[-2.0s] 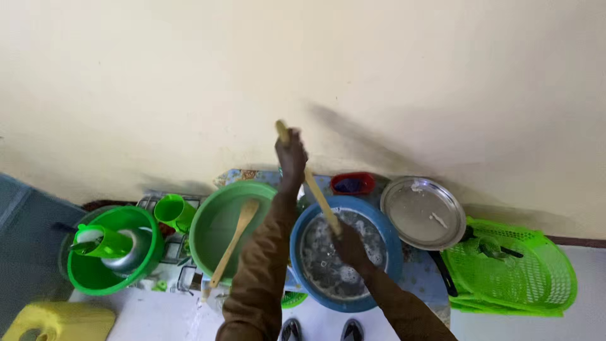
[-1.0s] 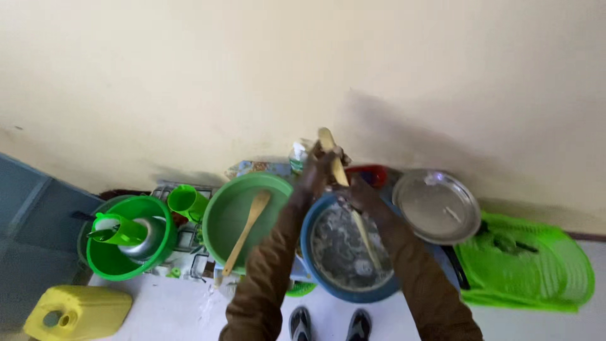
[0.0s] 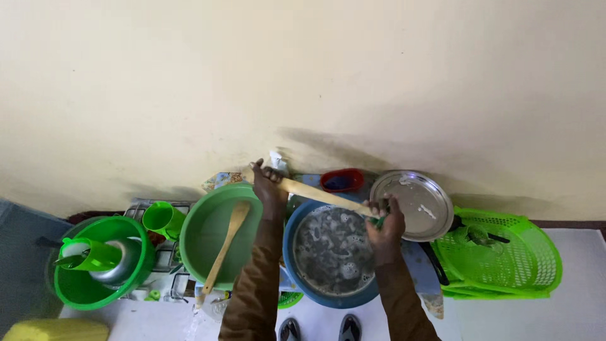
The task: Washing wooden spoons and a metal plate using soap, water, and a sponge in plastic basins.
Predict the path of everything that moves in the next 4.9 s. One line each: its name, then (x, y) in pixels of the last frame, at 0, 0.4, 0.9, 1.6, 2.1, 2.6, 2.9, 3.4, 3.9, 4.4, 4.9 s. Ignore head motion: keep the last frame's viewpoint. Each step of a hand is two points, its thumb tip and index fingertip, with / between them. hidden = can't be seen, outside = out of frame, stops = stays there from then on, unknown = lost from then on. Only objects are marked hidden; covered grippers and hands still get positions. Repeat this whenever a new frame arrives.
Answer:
long wooden spoon: (315, 194) (300, 202) (328, 181) (337, 235) (333, 244) (335, 248) (331, 251) (328, 248) (333, 245) (326, 253) (319, 260)
green scouring sponge: (377, 222) hidden hidden (346, 177) (344, 178) (347, 193) (348, 202) hidden hidden hidden hidden
left hand: (252, 165)/(261, 162) (259, 153)/(263, 151) (328, 184)/(336, 183) (340, 236)/(335, 222) (340, 247)/(332, 233) (341, 252)/(338, 238) (340, 246)/(334, 234) (338, 246)/(331, 229) (340, 252)/(335, 244) (340, 240)/(336, 229) (333, 257)/(328, 234)
right hand: (391, 194)/(384, 199) (359, 211)/(351, 221) (346, 205)/(337, 219) (355, 158)/(348, 145) (352, 163)/(342, 154) (362, 171)/(355, 177) (356, 190)/(342, 198) (346, 173)/(346, 165) (354, 170)/(355, 176) (328, 204)/(344, 183) (318, 210)/(319, 184)

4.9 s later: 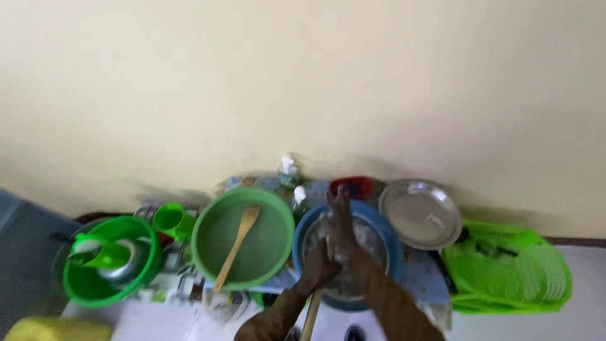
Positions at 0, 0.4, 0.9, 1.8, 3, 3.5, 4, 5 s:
long wooden spoon: (325, 265) (324, 274) (333, 257) (328, 241) (331, 208) (332, 209) (328, 207) (356, 200)
left hand: (339, 262)/(334, 239) (337, 275)/(331, 254) (341, 264)/(337, 251) (322, 243)/(332, 229) (339, 186)/(336, 193) (336, 192)/(342, 193) (347, 187)/(343, 195) (355, 204)/(345, 207)
right hand: (324, 216)/(326, 190) (327, 220)/(339, 193) (356, 182)/(346, 191) (353, 225)/(350, 226) (365, 251)/(361, 243) (335, 172)/(332, 170) (362, 228)/(364, 231) (355, 188)/(358, 185)

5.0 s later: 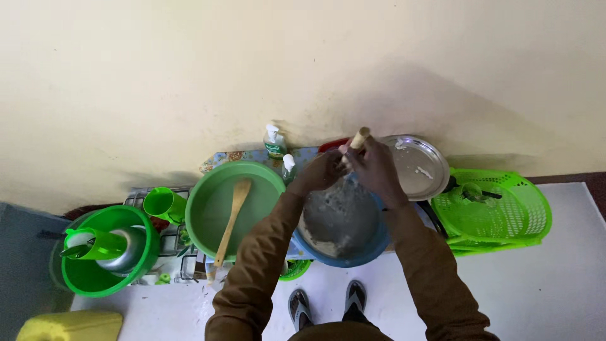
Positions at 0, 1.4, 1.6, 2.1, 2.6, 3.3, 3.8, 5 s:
long wooden spoon: (347, 158) (245, 223) (237, 229) (230, 232) stops
left hand: (347, 164)/(338, 169) (247, 214)/(243, 200) (243, 224)/(243, 216) (292, 217)/(294, 205) (322, 220)/(321, 222) (331, 221)/(324, 223) (326, 213)/(332, 213) (307, 208)/(305, 213)
right hand: (346, 148)/(349, 144) (301, 227)/(296, 216) (322, 234)/(317, 220) (335, 210)/(336, 207) (352, 216)/(353, 201) (333, 190)/(336, 195) (333, 208)/(335, 203) (340, 209)/(340, 208)

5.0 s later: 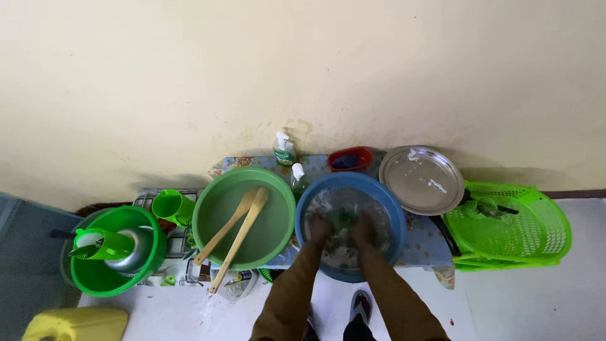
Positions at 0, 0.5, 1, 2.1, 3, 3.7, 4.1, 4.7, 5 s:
long wooden spoon: (239, 240) (239, 240) (239, 240) (239, 240) (239, 240) (251, 220) (225, 228) (160, 211) (165, 192)
shorter wooden spoon: (225, 228) (225, 228) (225, 228) (225, 228) (225, 228) (236, 215) (171, 231) (135, 216) (113, 206)
green scouring sponge: (341, 220) (340, 213) hidden hidden (401, 155) stops
left hand: (317, 215)/(315, 220) (328, 204)/(333, 206) (324, 210)/(323, 216) (331, 194)/(332, 195) (338, 197)/(337, 200) (263, 230)/(258, 211) (251, 224)/(259, 217) (215, 188)/(217, 194) (217, 191)/(216, 191)
right hand: (352, 217)/(351, 216) (352, 210)/(350, 202) (353, 216)/(355, 210) (356, 179)/(350, 174) (387, 192)/(382, 194) (276, 218)/(275, 218) (293, 225)/(295, 221) (182, 214)/(183, 193) (215, 188)/(217, 180)

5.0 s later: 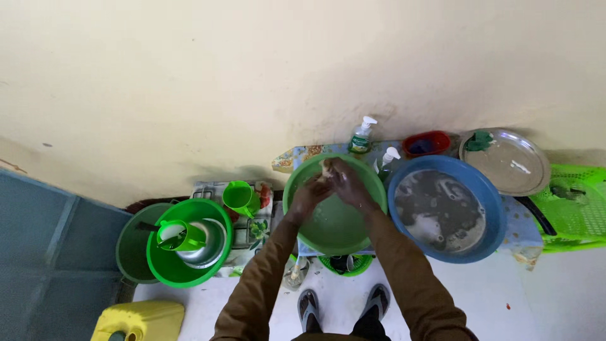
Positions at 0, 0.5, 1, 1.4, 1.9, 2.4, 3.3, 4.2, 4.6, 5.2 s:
long wooden spoon: (325, 176) (315, 169) (317, 169) (315, 176) (319, 168) (317, 178) (305, 170) (317, 167) (342, 156) (374, 173)
shorter wooden spoon: (332, 188) (322, 171) (323, 171) (322, 177) (332, 165) (334, 171) (324, 184) (330, 166) (335, 154) (358, 163)
left hand: (322, 179)/(321, 179) (326, 167)/(329, 159) (331, 163)/(332, 159) (335, 159)/(338, 157) (334, 156)/(337, 149) (329, 153)/(329, 156) (326, 193)/(324, 179) (324, 182)/(325, 173) (341, 172)/(338, 157) (317, 176)/(318, 170)
right hand: (325, 176)/(324, 168) (356, 182)/(353, 182) (335, 155)/(328, 161) (327, 140)/(324, 139) (350, 202)/(353, 196) (332, 139)/(321, 133) (319, 166)/(310, 163) (329, 169)/(327, 155) (331, 155)/(341, 152) (393, 141)/(403, 136)

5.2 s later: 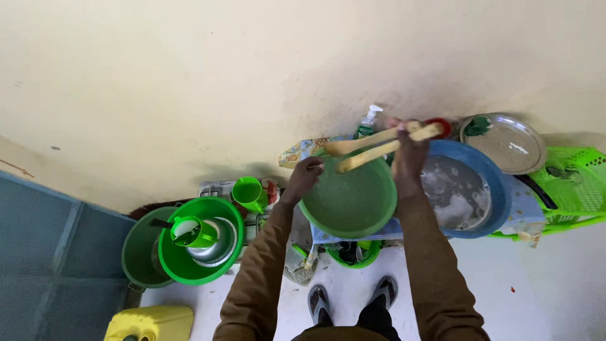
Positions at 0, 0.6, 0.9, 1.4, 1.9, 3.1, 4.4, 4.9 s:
long wooden spoon: (388, 149) (389, 164) (381, 169) (374, 177) (380, 153) (368, 178) (281, 213) (283, 229)
shorter wooden spoon: (373, 139) (378, 155) (369, 161) (363, 167) (373, 143) (363, 170) (283, 209) (289, 226)
left hand: (324, 166)/(324, 161) (313, 159)/(314, 161) (312, 157)/(308, 164) (319, 152)/(318, 160) (302, 150)/(293, 155) (328, 171)/(329, 173) (282, 222)/(278, 212) (283, 245)/(284, 244)
right hand: (397, 126)/(406, 121) (428, 142)/(427, 144) (416, 149)/(413, 152) (382, 193)/(370, 157) (388, 163)/(395, 144) (380, 185)/(373, 164) (291, 232)/(300, 218) (296, 235)/(301, 220)

